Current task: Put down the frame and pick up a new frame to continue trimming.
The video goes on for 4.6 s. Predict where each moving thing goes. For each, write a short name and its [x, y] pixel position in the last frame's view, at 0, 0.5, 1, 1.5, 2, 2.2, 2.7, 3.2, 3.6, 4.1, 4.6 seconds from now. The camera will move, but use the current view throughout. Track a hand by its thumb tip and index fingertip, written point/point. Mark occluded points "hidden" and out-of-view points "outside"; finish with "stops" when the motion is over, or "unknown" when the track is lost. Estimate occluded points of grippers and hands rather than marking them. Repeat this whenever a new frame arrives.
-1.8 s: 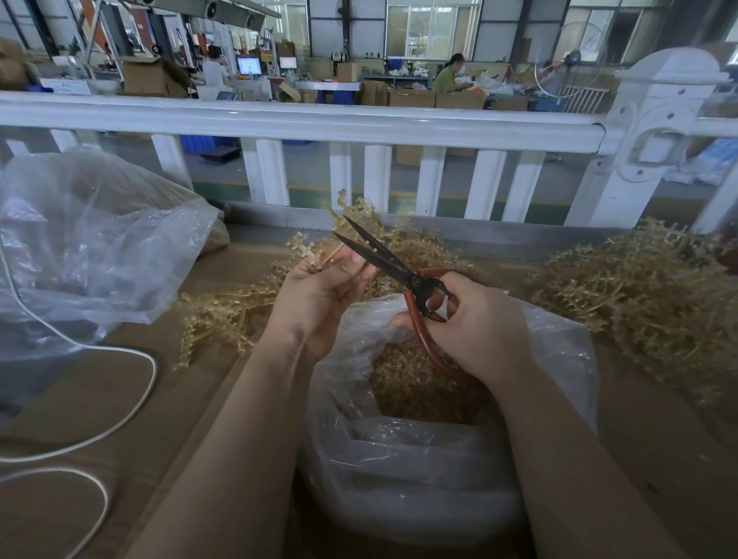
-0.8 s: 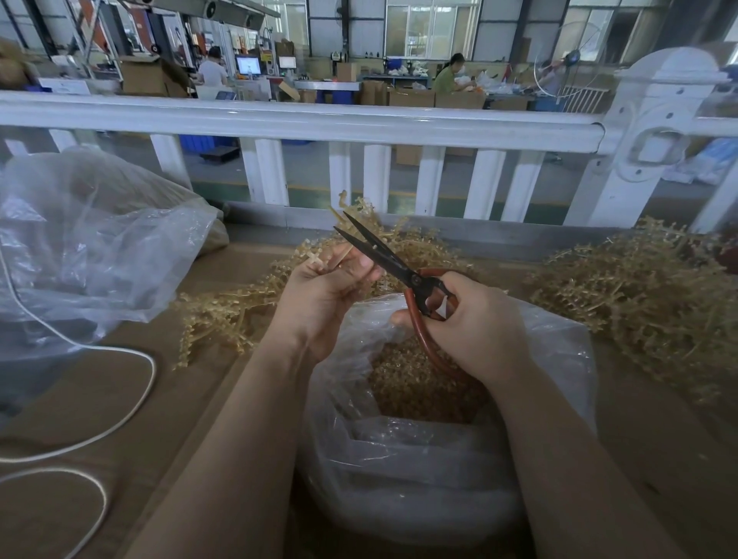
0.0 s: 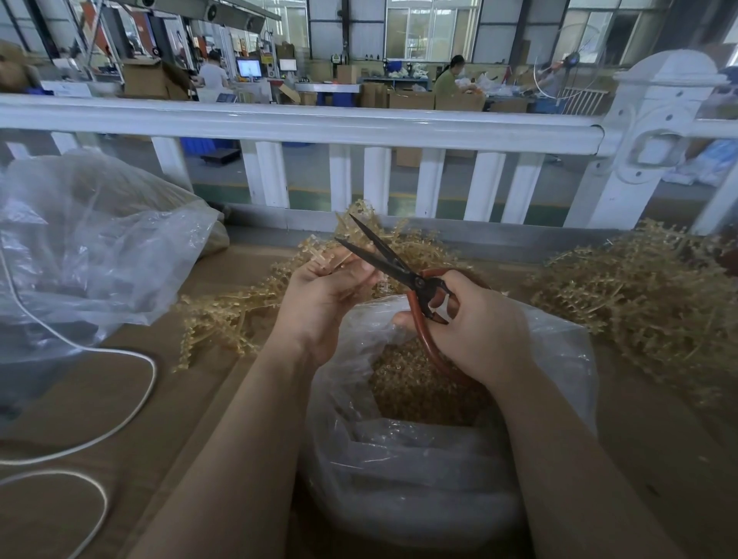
red-handled scissors: [415, 282] [416, 283] [415, 281] [414, 281] [435, 260] [437, 259] [438, 258] [417, 278] stops
golden plastic sprig frame: [353, 254] [356, 252] [356, 252] [358, 254] [393, 281] [394, 278] [389, 265] [372, 254] stops
left hand: [374, 267]/[372, 257] [370, 270]/[374, 258] [367, 269]/[370, 255] [369, 264]/[367, 261] [402, 284]/[400, 276] [406, 285]/[401, 277] [386, 265]/[387, 266] [370, 267]/[372, 275] [369, 269]/[378, 267] [376, 263]/[385, 267] [376, 265]/[377, 263]
right hand: [395, 313]/[427, 297] [396, 309]/[433, 300] [395, 307]/[443, 312] [396, 313]/[437, 311] [409, 285]/[418, 287] [410, 285]/[417, 286] [410, 282]/[424, 286] [392, 308]/[427, 291] [391, 310]/[428, 294] stops

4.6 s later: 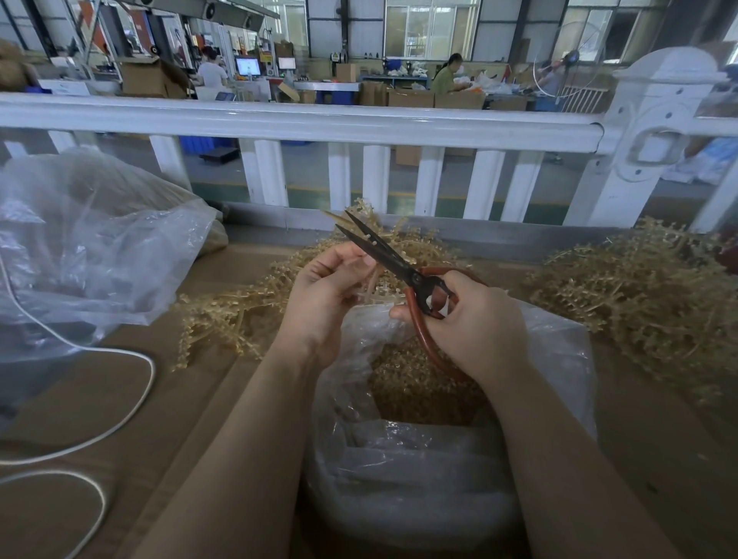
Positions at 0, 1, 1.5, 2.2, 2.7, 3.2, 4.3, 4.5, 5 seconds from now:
red-handled scissors: [414, 278] [416, 279] [417, 278] [437, 268] [449, 252] [468, 241] [474, 234] [484, 231] [454, 244]
golden plastic sprig frame: [371, 256] [378, 263] [379, 262] [377, 269] [407, 289] [414, 292] [419, 277] [426, 272] [377, 252]
left hand: [375, 264]/[376, 261] [374, 259]/[380, 266] [375, 258]/[378, 252] [373, 275]/[374, 277] [400, 298]/[403, 286] [397, 284]/[402, 271] [404, 277]/[401, 275] [427, 313]/[430, 306] [376, 264]/[377, 257]
right hand: [393, 308]/[426, 298] [395, 308]/[424, 297] [395, 309]/[426, 304] [407, 289]/[428, 291] [420, 283]/[423, 275] [433, 273]/[438, 263] [436, 276]/[438, 262] [442, 270]/[445, 261] [415, 278]/[427, 266]

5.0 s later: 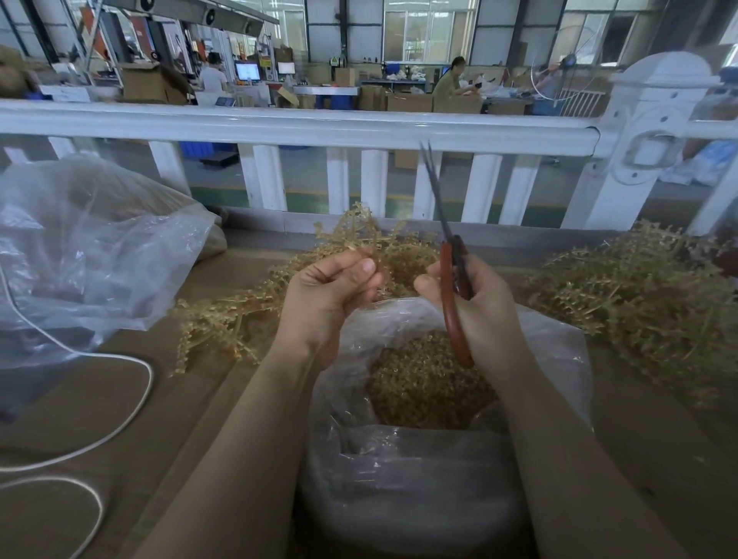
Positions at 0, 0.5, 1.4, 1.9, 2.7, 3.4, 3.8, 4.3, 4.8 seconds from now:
red-handled scissors: [450, 248] [408, 283] [405, 285] [407, 284] [412, 282] [431, 265] [429, 260] [415, 282] [414, 282]
golden plastic sprig frame: [374, 256] [355, 245] [350, 247] [351, 249] [359, 251] [407, 284] [400, 279] [370, 265] [368, 260]
left hand: [373, 268]/[374, 261] [362, 264]/[367, 254] [360, 264]/[362, 248] [361, 271]/[368, 263] [365, 271]/[370, 261] [407, 295]/[411, 291] [399, 280]/[401, 293] [368, 268]/[383, 269] [368, 264]/[380, 267]
right hand: [412, 282]/[424, 270] [378, 328]/[414, 299] [384, 327]/[417, 308] [385, 323]/[420, 300] [392, 316]/[424, 300] [406, 294]/[410, 298] [406, 291]/[415, 292] [391, 312]/[423, 290] [392, 311]/[433, 305]

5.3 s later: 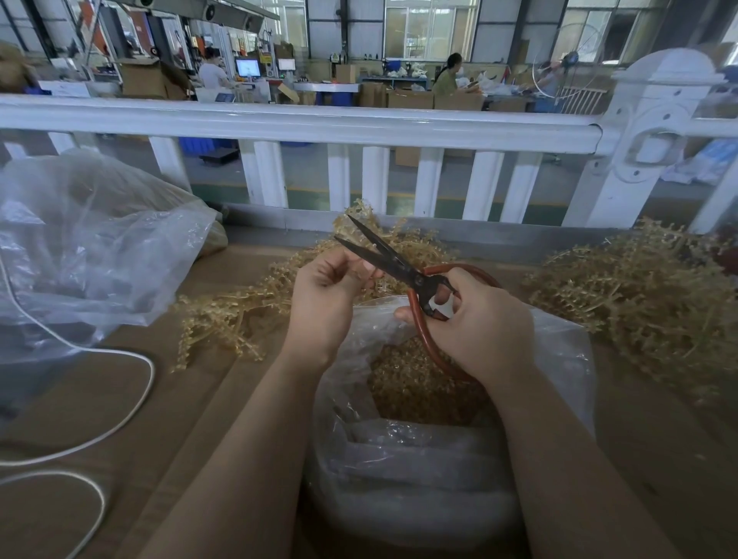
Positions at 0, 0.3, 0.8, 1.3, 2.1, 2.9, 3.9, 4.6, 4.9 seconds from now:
red-handled scissors: [417, 281] [417, 279] [417, 280] [417, 280] [431, 258] [421, 270] [415, 285] stops
golden plastic sprig frame: [369, 260] [368, 259] [370, 257] [371, 257] [402, 278] [396, 280] [369, 266] [373, 267] [375, 271]
left hand: [368, 265]/[381, 263] [368, 264]/[381, 268] [368, 263]/[375, 267] [369, 264]/[377, 268] [400, 282]/[411, 286] [393, 272]/[391, 283] [365, 272]/[376, 272] [370, 270]/[376, 275] [376, 271]/[381, 274]
right hand: [397, 306]/[429, 294] [398, 306]/[434, 299] [395, 307]/[443, 310] [396, 307]/[440, 309] [403, 287]/[417, 279] [406, 298]/[412, 299] [387, 317]/[422, 291] [392, 312]/[422, 293] [393, 311]/[420, 288]

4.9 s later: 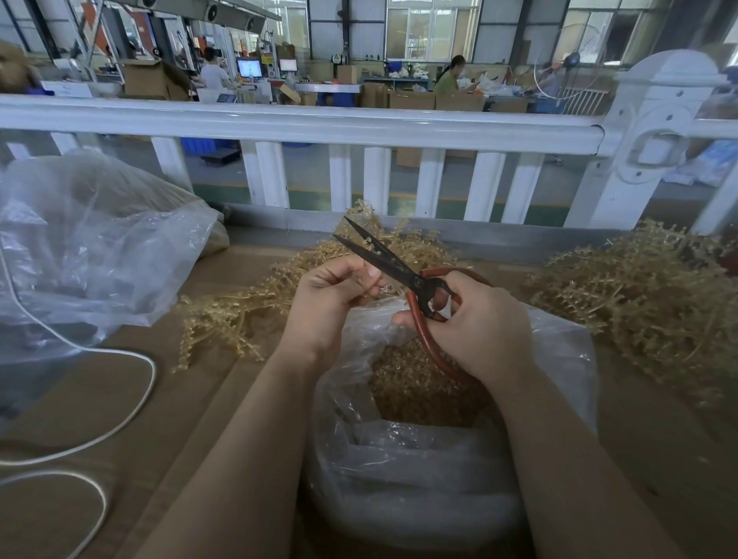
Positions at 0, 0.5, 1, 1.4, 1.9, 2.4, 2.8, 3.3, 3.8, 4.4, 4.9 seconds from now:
red-handled scissors: [416, 284] [416, 283] [425, 273] [421, 268] [419, 275] [416, 276] [416, 280] stops
golden plastic sprig frame: [376, 272] [376, 272] [380, 267] [402, 285] [396, 279] [378, 268] [370, 267] [369, 263] stops
left hand: [377, 272]/[382, 275] [376, 271]/[381, 276] [374, 270]/[378, 275] [397, 286]/[400, 290] [390, 278]/[392, 279] [371, 266]/[380, 272] [358, 263]/[371, 262] [365, 265]/[379, 265] [363, 265]/[378, 271] stops
right hand: [394, 312]/[421, 289] [395, 309]/[422, 292] [408, 291]/[432, 302] [403, 293]/[413, 295] [405, 298]/[417, 302] [389, 309]/[422, 289] [389, 312]/[427, 288] [393, 307]/[426, 293] [395, 307]/[417, 293] [392, 310]/[418, 299] [396, 307]/[425, 295]

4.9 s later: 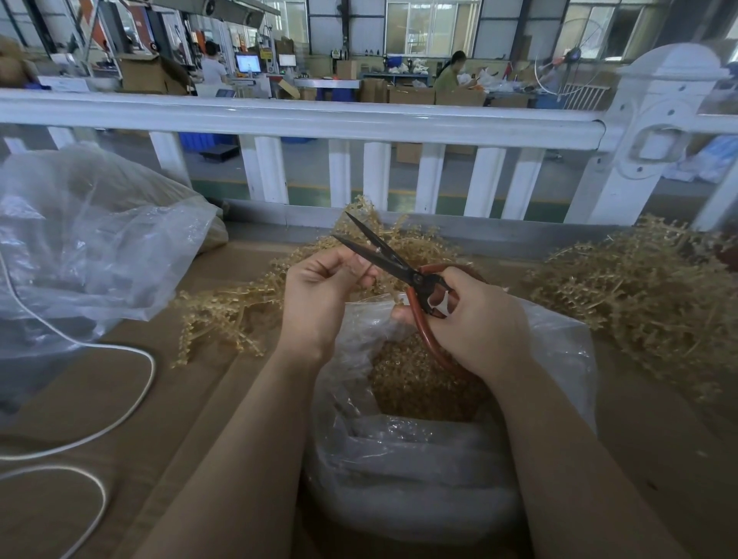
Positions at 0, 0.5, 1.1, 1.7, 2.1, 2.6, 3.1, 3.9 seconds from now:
right hand: [396, 302]/[425, 291] [396, 305]/[424, 295] [395, 308]/[419, 292] [392, 311]/[419, 305] [392, 307]/[420, 299] [393, 315]/[421, 314] [393, 307]/[421, 292] [394, 306]/[420, 294]

